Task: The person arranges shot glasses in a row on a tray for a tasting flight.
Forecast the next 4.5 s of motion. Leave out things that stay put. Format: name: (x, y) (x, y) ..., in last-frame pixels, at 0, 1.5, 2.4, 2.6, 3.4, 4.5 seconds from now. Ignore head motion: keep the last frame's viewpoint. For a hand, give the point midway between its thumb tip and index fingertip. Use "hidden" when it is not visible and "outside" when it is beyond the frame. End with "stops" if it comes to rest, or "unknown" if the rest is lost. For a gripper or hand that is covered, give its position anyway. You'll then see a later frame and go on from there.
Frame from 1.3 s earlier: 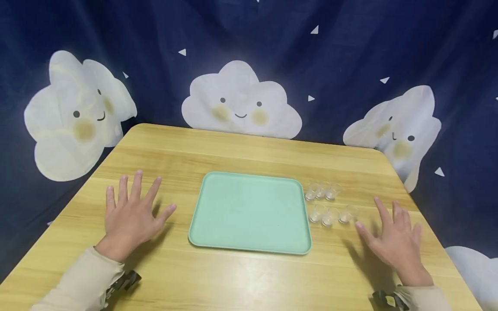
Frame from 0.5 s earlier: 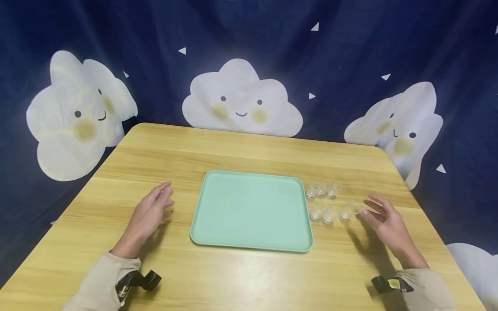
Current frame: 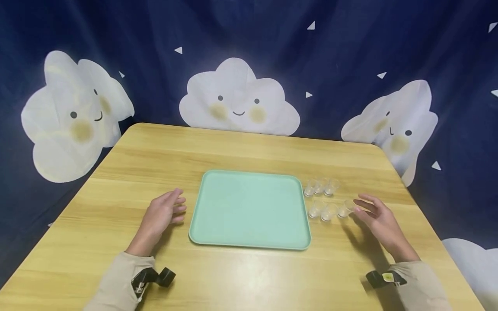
clear shot glass: (345, 210) (345, 210) (343, 208) (342, 207) (342, 194) (320, 181)
left hand: (178, 190) (192, 206) (191, 211) stops
right hand: (358, 203) (346, 205) (344, 205) (343, 203) (344, 190) (320, 175)

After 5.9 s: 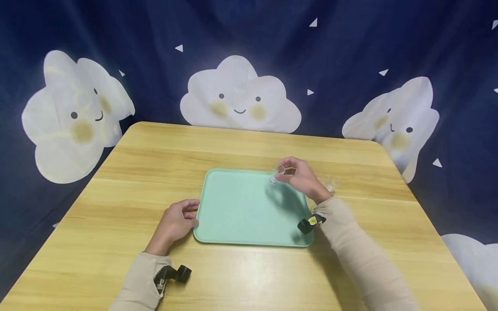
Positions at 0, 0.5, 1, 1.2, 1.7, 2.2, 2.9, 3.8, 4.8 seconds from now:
clear shot glass: (278, 175) (262, 175) (249, 177) (243, 177) (233, 180) (224, 182) (215, 187) (213, 189) (213, 193)
right hand: (275, 172) (259, 172) (245, 174) (240, 175) (228, 179) (219, 181) (211, 187) (208, 188) (246, 170)

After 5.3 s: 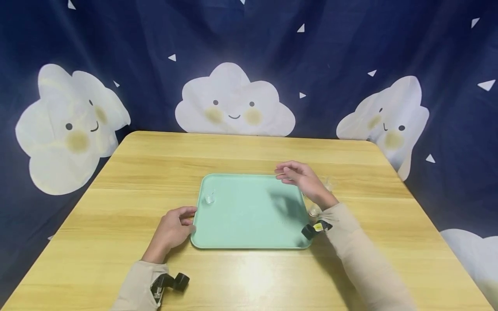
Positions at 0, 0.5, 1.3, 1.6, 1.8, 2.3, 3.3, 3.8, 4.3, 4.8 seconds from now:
clear shot glass: (327, 211) (327, 211) (327, 211) (327, 211) (327, 211) (327, 211) (328, 212) (332, 208) (334, 198) (325, 188)
right hand: (278, 168) (304, 172) (325, 185) (330, 193) (332, 198) (331, 206) (328, 213) (331, 208) (332, 198) (322, 188)

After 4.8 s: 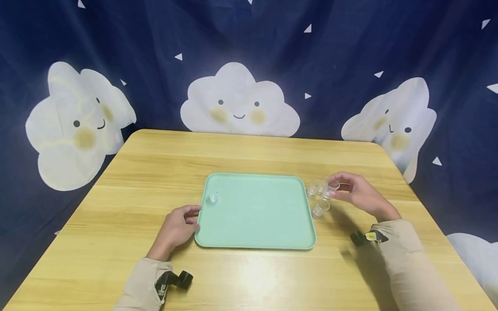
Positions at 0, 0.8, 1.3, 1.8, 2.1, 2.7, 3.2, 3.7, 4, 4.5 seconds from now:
clear shot glass: (330, 189) (297, 186) (276, 188) (259, 190) (252, 191) (238, 194) (235, 193) stops
right hand: (327, 189) (293, 185) (271, 187) (256, 191) (248, 192) (234, 195) (230, 193) (229, 193) (229, 192) (249, 181)

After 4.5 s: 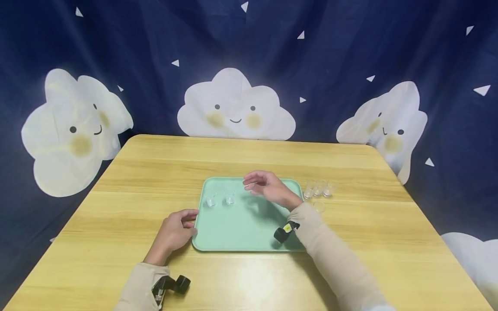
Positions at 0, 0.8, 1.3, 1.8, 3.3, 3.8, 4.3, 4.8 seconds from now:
clear shot glass: (317, 209) (317, 209) (317, 209) (317, 209) (306, 204) (295, 202) (285, 198) (279, 196)
right hand: (246, 183) (303, 171) (317, 184) (320, 201) (303, 205) (292, 203) (281, 198) (274, 196)

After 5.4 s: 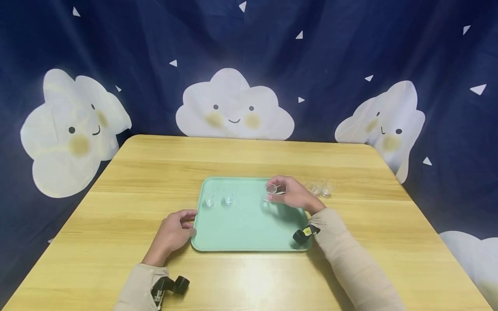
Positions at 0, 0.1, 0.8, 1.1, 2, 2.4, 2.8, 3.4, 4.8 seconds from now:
clear shot glass: (269, 194) (267, 194) (255, 193) (253, 194) (247, 196) stops
right hand: (265, 193) (263, 192) (251, 192) (248, 194) (242, 195) (242, 195) (242, 196) (258, 185) (336, 164)

